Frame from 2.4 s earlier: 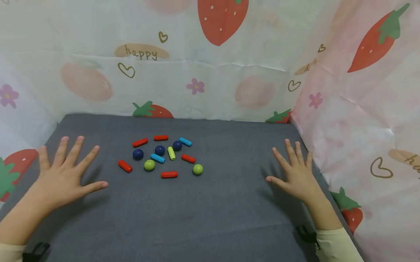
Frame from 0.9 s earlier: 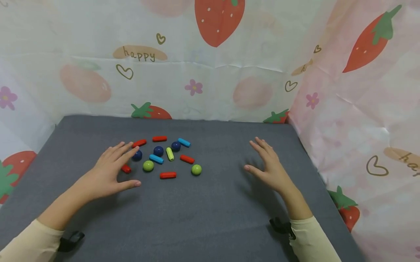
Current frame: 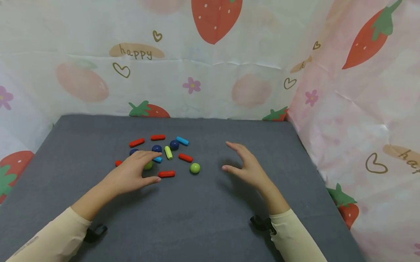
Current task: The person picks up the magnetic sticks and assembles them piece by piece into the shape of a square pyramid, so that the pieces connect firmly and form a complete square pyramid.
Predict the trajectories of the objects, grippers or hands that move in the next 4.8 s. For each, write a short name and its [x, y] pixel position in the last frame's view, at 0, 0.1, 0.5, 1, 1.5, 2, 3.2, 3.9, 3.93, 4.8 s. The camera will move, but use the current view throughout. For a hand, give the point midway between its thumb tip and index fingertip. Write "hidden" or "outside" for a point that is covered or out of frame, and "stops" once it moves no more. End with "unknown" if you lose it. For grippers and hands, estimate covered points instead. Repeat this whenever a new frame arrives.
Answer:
red magnetic stick: [167, 174] [167, 174] [167, 174] [167, 174] [167, 174] [167, 174] [178, 169] [190, 169] [191, 168] [194, 169]
green magnetic ball: [195, 168] [195, 168] [195, 168] [195, 168] [195, 168] [195, 168] [195, 168] [204, 166] stops
left hand: [162, 165] [164, 165] [169, 167] [171, 169] [170, 172] [169, 173] [180, 169] [192, 168] stops
right hand: [221, 154] [219, 155] [211, 157] [202, 160] [196, 163] [194, 164] [194, 164] [202, 163] stops

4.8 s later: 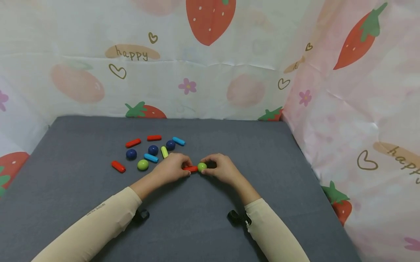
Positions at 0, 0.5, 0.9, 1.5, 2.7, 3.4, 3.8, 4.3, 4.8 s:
left hand: [191, 169] [191, 168] [191, 168] [189, 168] [165, 161] [147, 160] [148, 161] [148, 163] [152, 161]

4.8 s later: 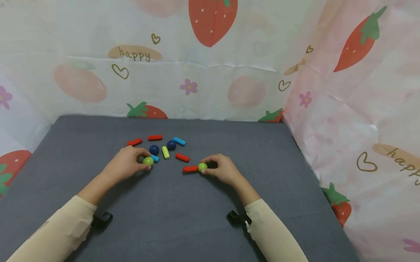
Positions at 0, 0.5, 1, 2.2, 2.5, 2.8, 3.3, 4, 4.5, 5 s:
red magnetic stick: [191, 169] [191, 169] [191, 169] [191, 169] [191, 170] [193, 171] [198, 173] [205, 173] [206, 170] [207, 169]
green magnetic ball: [203, 167] [203, 168] [203, 167] [203, 168] [203, 169] [205, 172] [209, 177] [212, 181] stops
green magnetic ball: [148, 162] [162, 160] [171, 166] [178, 170] [179, 170] [181, 170] [187, 168] [198, 163] [201, 160] [202, 160]
left hand: [153, 161] [166, 159] [174, 165] [181, 168] [181, 168] [183, 168] [188, 166] [197, 160] [194, 154] [184, 154]
right hand: [200, 165] [200, 164] [200, 164] [200, 164] [200, 166] [201, 169] [206, 174] [210, 178] stops

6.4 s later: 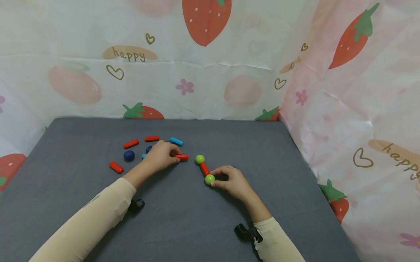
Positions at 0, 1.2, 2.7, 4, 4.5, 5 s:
red magnetic stick: [182, 157] [191, 161] stops
left hand: [181, 156] [188, 160] [189, 161] [147, 147] [134, 149] [135, 152]
right hand: [208, 176] [207, 176] [200, 157] stops

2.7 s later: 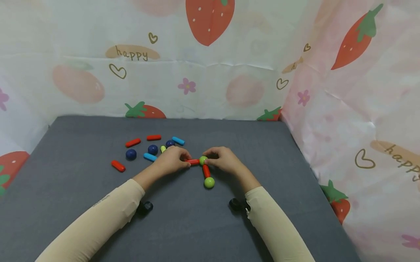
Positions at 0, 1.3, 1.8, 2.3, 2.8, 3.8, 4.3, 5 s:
dark blue magnetic ball: [131, 154] [131, 154] [131, 154] [131, 154] [132, 152] [162, 154] [175, 158] [182, 162]
left hand: [191, 160] [149, 146] [136, 148] [137, 151] [137, 150] [164, 153] [177, 158] [183, 161]

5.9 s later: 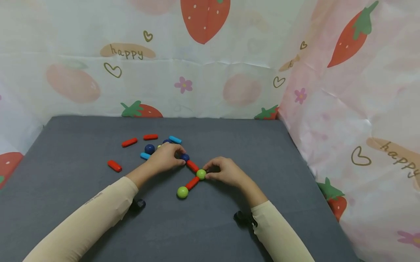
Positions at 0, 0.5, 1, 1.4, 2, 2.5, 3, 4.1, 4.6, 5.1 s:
green magnetic ball: [201, 174] [201, 180] [202, 181] [202, 182] stops
red magnetic stick: [192, 167] [195, 170] [197, 170] [198, 171] [200, 173] stops
dark blue magnetic ball: [185, 157] [190, 159] [193, 159] [193, 160] [196, 162] stops
red magnetic stick: [115, 166] [115, 166] [115, 166] [115, 166] [115, 166] [115, 166] [115, 166] [117, 167] [126, 163] [141, 158]
left hand: [186, 156] [189, 157] [191, 157] [190, 158] [160, 153] [132, 156] [115, 156] [120, 164] [128, 162] [142, 159]
right hand: [202, 171] [201, 163] [195, 154] [193, 156] [195, 158] stops

